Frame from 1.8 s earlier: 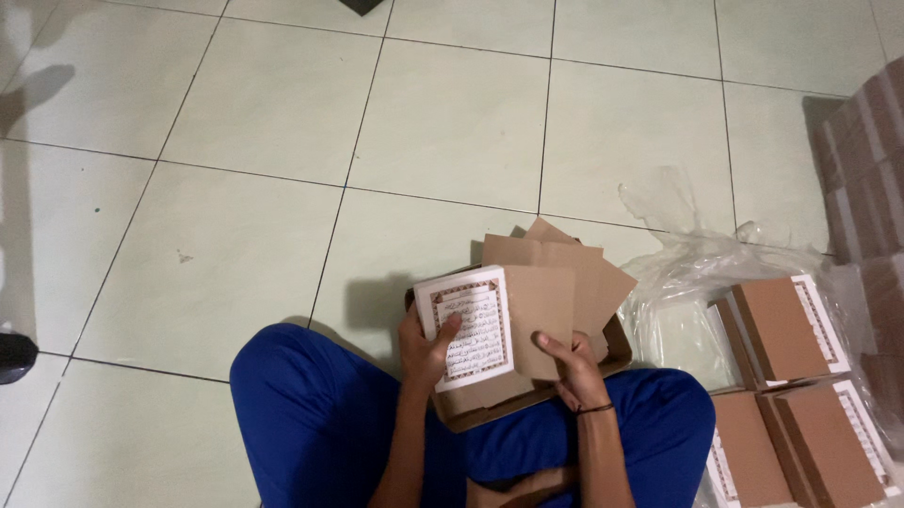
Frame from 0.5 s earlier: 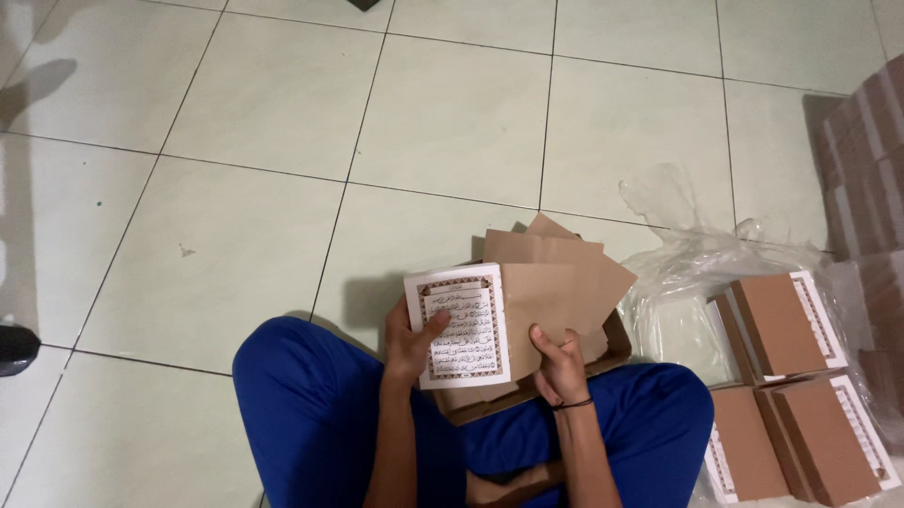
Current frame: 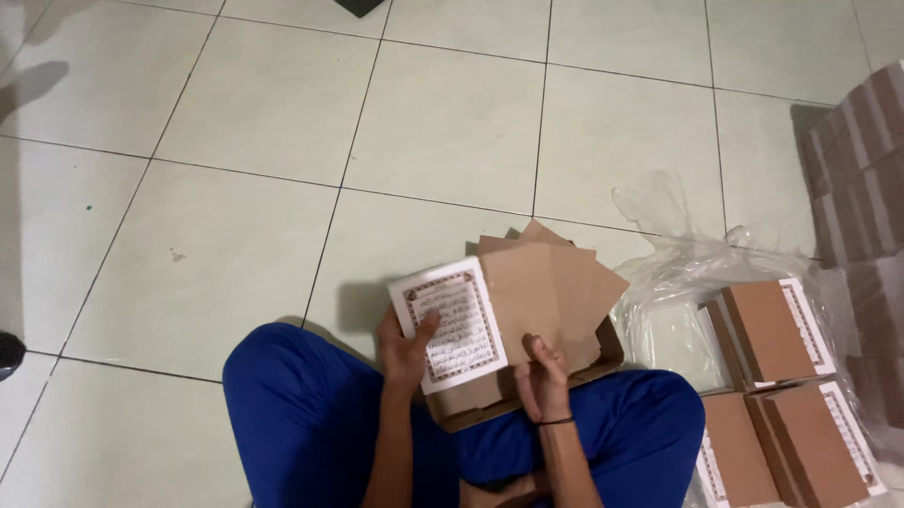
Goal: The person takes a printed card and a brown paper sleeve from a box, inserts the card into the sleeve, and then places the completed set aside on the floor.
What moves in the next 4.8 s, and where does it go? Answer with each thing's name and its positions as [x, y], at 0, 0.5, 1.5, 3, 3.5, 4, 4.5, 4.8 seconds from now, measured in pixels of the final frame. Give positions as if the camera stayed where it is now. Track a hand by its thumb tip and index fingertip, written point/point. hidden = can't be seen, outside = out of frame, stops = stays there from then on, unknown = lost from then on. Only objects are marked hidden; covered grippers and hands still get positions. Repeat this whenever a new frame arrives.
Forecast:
white printed booklet: [451, 325] [445, 321] [459, 326] [495, 341] [463, 314] [498, 342] [450, 326] [438, 315]
brown paper sleeve: [520, 301] [512, 297] [533, 300] [551, 292] [527, 277] [531, 312] [502, 301] [483, 300]
left hand: [437, 325]/[427, 308] [432, 320]/[421, 301] [444, 329]/[437, 314] [481, 343]/[472, 328] [450, 329]/[439, 318] [484, 361]/[458, 282] [444, 334]/[439, 320] [445, 327]/[435, 314]
right hand: [527, 340]/[528, 353] [523, 333]/[520, 335] [538, 318]/[552, 313] [551, 330]/[531, 328] [527, 326]/[506, 326] [547, 358]/[556, 328] [510, 340]/[502, 339] [478, 354]/[506, 317]

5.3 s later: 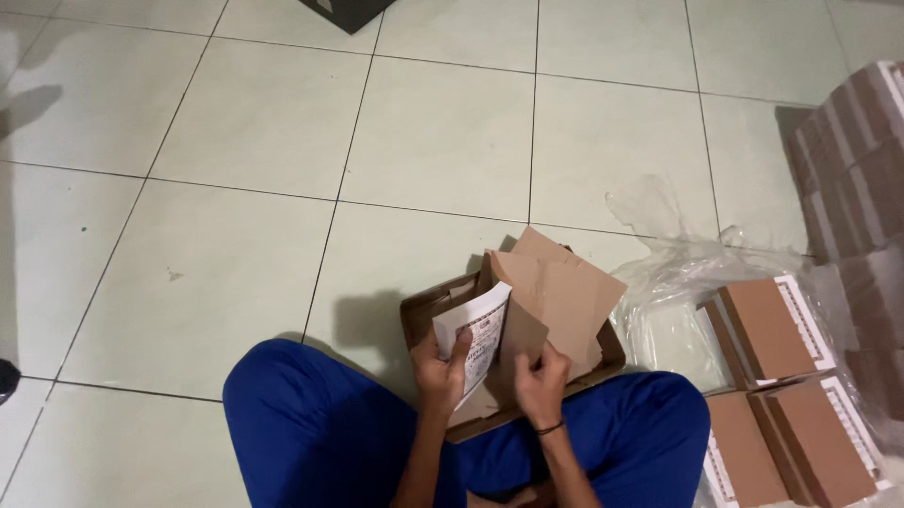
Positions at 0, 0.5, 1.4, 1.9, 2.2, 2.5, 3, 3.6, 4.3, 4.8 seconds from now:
white printed booklet: [475, 340] [478, 346] [476, 350] [470, 351] [459, 344] [459, 343] [454, 343] [448, 341] [433, 334] [433, 332]
brown paper sleeve: [520, 339] [543, 349] [540, 355] [529, 358] [527, 347] [528, 340] [528, 338] [524, 328] [509, 309] [528, 307]
left hand: [467, 340]/[460, 331] [487, 340]/[460, 330] [482, 344]/[460, 331] [475, 342]/[455, 329] [460, 334]/[445, 326] [461, 333]/[444, 325] [453, 331]/[438, 322] [447, 328]/[431, 322] [429, 324]/[414, 323] [425, 322]/[409, 322]
right hand: [525, 357]/[531, 375] [560, 336]/[551, 347] [550, 325]/[542, 346] [555, 325]/[545, 341] [525, 352]/[528, 354] [537, 337]/[529, 349] [535, 333]/[530, 340] [522, 341]/[528, 362] [507, 341]/[501, 356] [533, 335]/[533, 362]

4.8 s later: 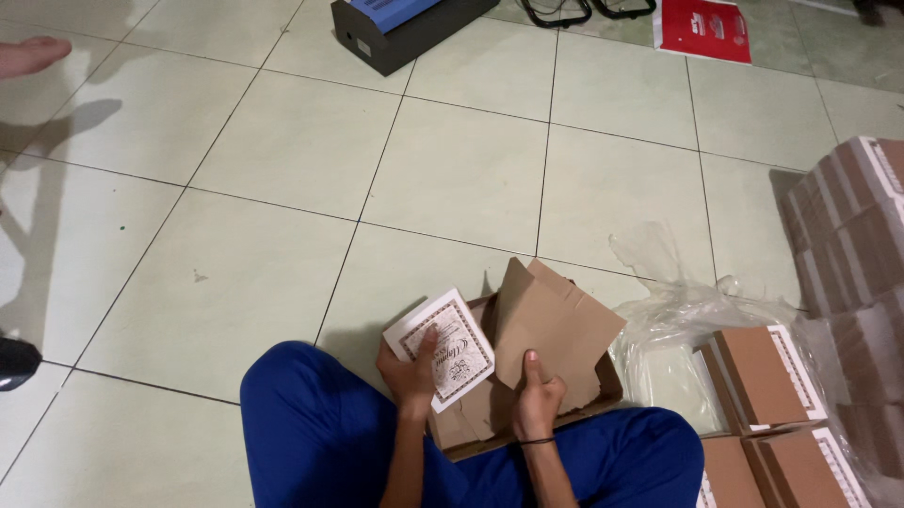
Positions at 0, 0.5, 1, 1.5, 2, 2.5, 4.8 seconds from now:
white printed booklet: [441, 349] [438, 344] [396, 335] [409, 337] [415, 338] [430, 339] hidden
brown paper sleeve: [533, 325] [537, 326] [526, 352] [490, 371] stops
left hand: [434, 338]/[419, 337] [427, 336]/[410, 336] [375, 334]/[360, 336] [403, 329]/[375, 328] [409, 333]/[382, 333] [421, 335]/[394, 330] outside
right hand: [534, 360]/[533, 385] [520, 361]/[522, 360] [543, 405]/[543, 406] [519, 342]/[553, 289] [497, 351]/[559, 295] [480, 368]/[525, 306] unknown

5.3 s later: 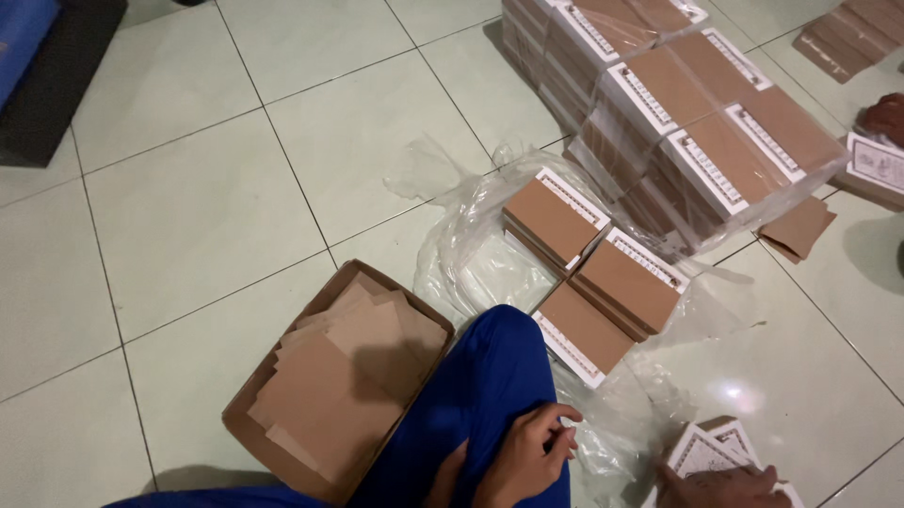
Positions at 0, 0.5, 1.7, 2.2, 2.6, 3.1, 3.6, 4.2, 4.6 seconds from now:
white printed booklet: hidden [696, 490] outside outside outside outside outside hidden hidden
printed booklet with brown paper cover: [631, 278] [631, 278] [631, 278] [631, 278] [625, 271] [623, 271] [427, 358] [304, 387] [317, 360]
left hand: [570, 439]/[581, 430] [594, 446]/[600, 437] outside [561, 358]/[565, 350] [532, 369]/[539, 360] [502, 395]/[512, 388] [308, 379]/[322, 374] [246, 383]/[256, 377] [278, 388]/[270, 387]

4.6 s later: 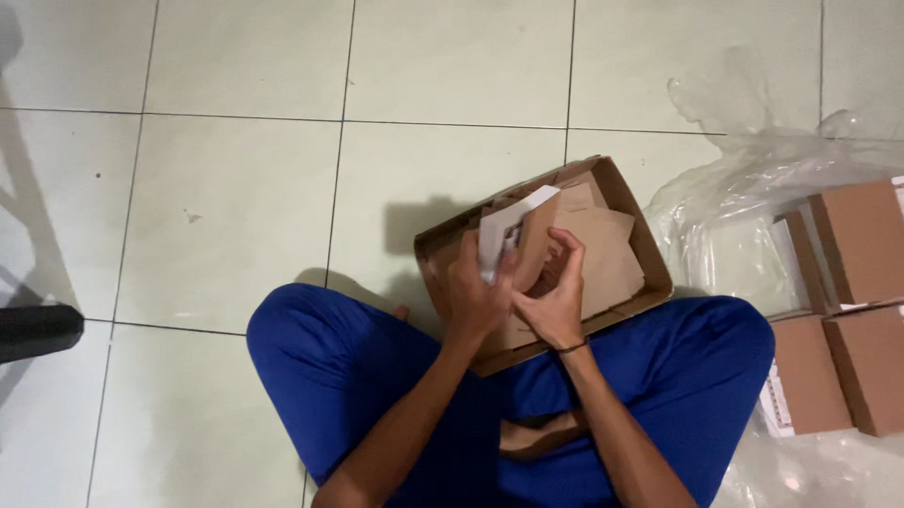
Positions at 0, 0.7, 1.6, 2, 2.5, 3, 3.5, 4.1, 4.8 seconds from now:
printed booklet with brown paper cover: [517, 240] [530, 259] [523, 272] [522, 272] [511, 261] [514, 261] [513, 265] [507, 262] [501, 261]
left hand: [512, 258]/[494, 249] [500, 248]/[483, 248] [507, 265]/[488, 249] [503, 262]/[489, 251] [489, 256]/[471, 249] [492, 258]/[477, 242] [492, 258]/[475, 240] [480, 255]/[466, 244] [475, 253]/[458, 235]
right hand: [502, 293]/[549, 237] [573, 252]/[577, 282] [583, 245]/[577, 253] [587, 241]/[580, 244] [552, 265]/[555, 262] [574, 247]/[568, 258] [575, 254]/[572, 265] [545, 272]/[548, 270] [559, 254]/[568, 270]

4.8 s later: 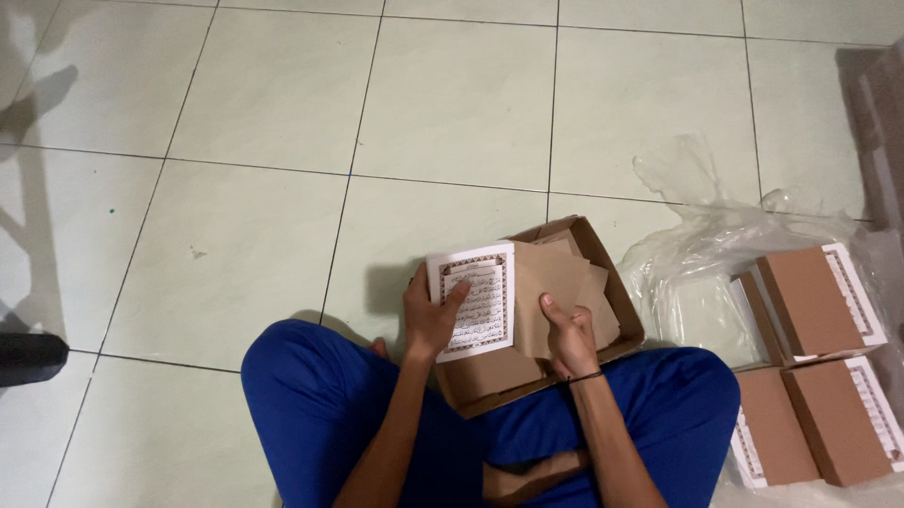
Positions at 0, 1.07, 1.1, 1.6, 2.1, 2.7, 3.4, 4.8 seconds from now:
printed booklet with brown paper cover: [492, 301] [478, 280] [478, 281] [482, 284] [497, 300] [492, 298] [486, 291] [485, 287]
left hand: [468, 290]/[454, 275] [446, 279]/[427, 268] [447, 278]/[428, 268] [450, 282]/[433, 269] [474, 293]/[460, 277] [461, 290]/[448, 274] [453, 288]/[438, 277] [448, 288]/[432, 269]
right hand: [544, 294]/[552, 309] [523, 312]/[529, 343] [525, 311]/[530, 342] [533, 315]/[532, 333] [524, 326]/[529, 327] [537, 305]/[531, 302] [544, 319]/[550, 323] [539, 309]/[539, 303]

